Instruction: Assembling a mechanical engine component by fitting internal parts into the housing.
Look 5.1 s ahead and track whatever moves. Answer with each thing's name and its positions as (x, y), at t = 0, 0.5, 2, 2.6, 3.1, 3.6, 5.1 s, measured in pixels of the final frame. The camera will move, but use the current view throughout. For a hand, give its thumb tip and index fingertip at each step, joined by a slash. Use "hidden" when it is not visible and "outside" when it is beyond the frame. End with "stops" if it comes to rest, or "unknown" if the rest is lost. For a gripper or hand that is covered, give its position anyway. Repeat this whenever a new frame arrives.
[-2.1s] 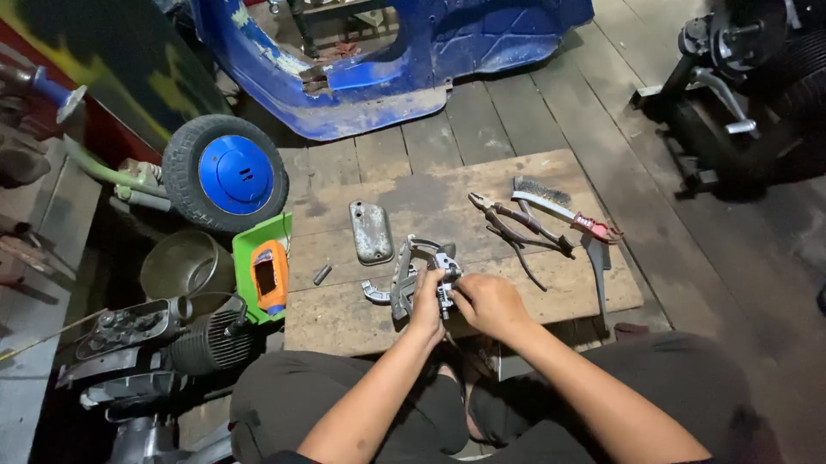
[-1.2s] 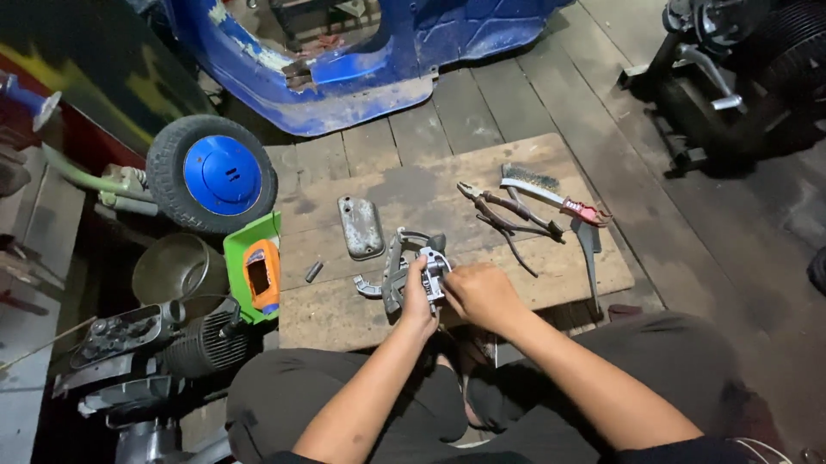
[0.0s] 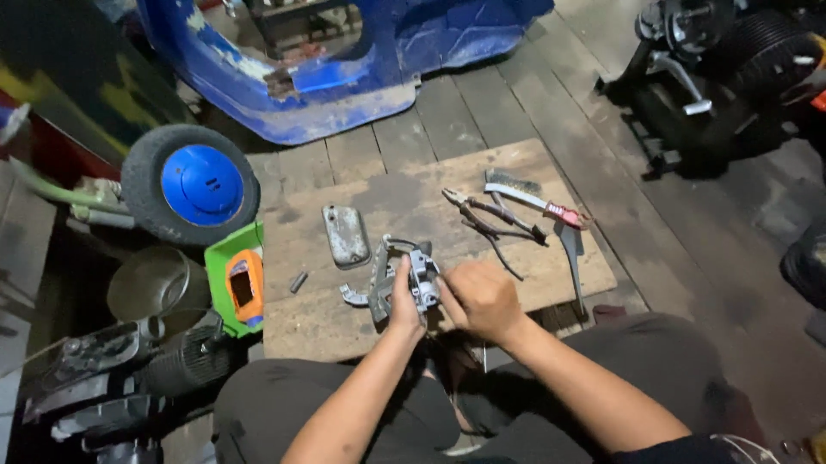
right hand: (437, 279)/(446, 282) (435, 294)/(441, 292) (431, 291)/(435, 291) (434, 298)/(436, 293) (438, 294)/(436, 287) (433, 298)/(435, 295) (438, 285)/(441, 281)

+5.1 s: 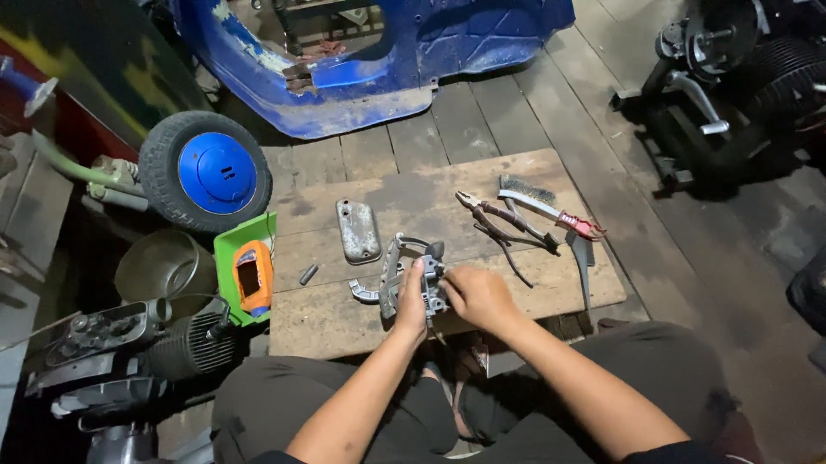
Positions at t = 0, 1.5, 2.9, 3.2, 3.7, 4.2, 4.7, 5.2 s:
left hand: (417, 259)/(425, 267) (416, 255)/(425, 268) (416, 253)/(428, 265) (421, 253)/(431, 267) (418, 252)/(426, 268) (413, 254)/(434, 264) (432, 263)/(443, 265) (428, 264)/(435, 268)

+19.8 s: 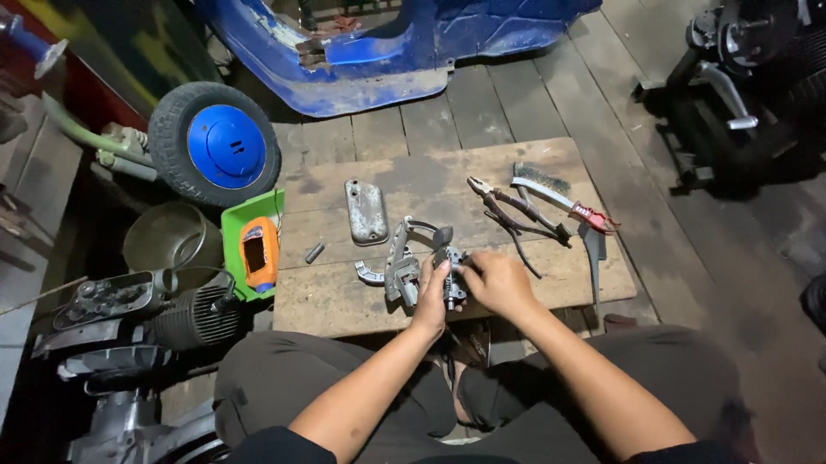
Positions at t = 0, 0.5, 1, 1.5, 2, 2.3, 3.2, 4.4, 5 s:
right hand: (466, 271)/(471, 274) (461, 272)/(467, 270) (462, 274)/(468, 270) (468, 276)/(476, 273) (470, 276)/(476, 266) (466, 290)/(470, 282) stops

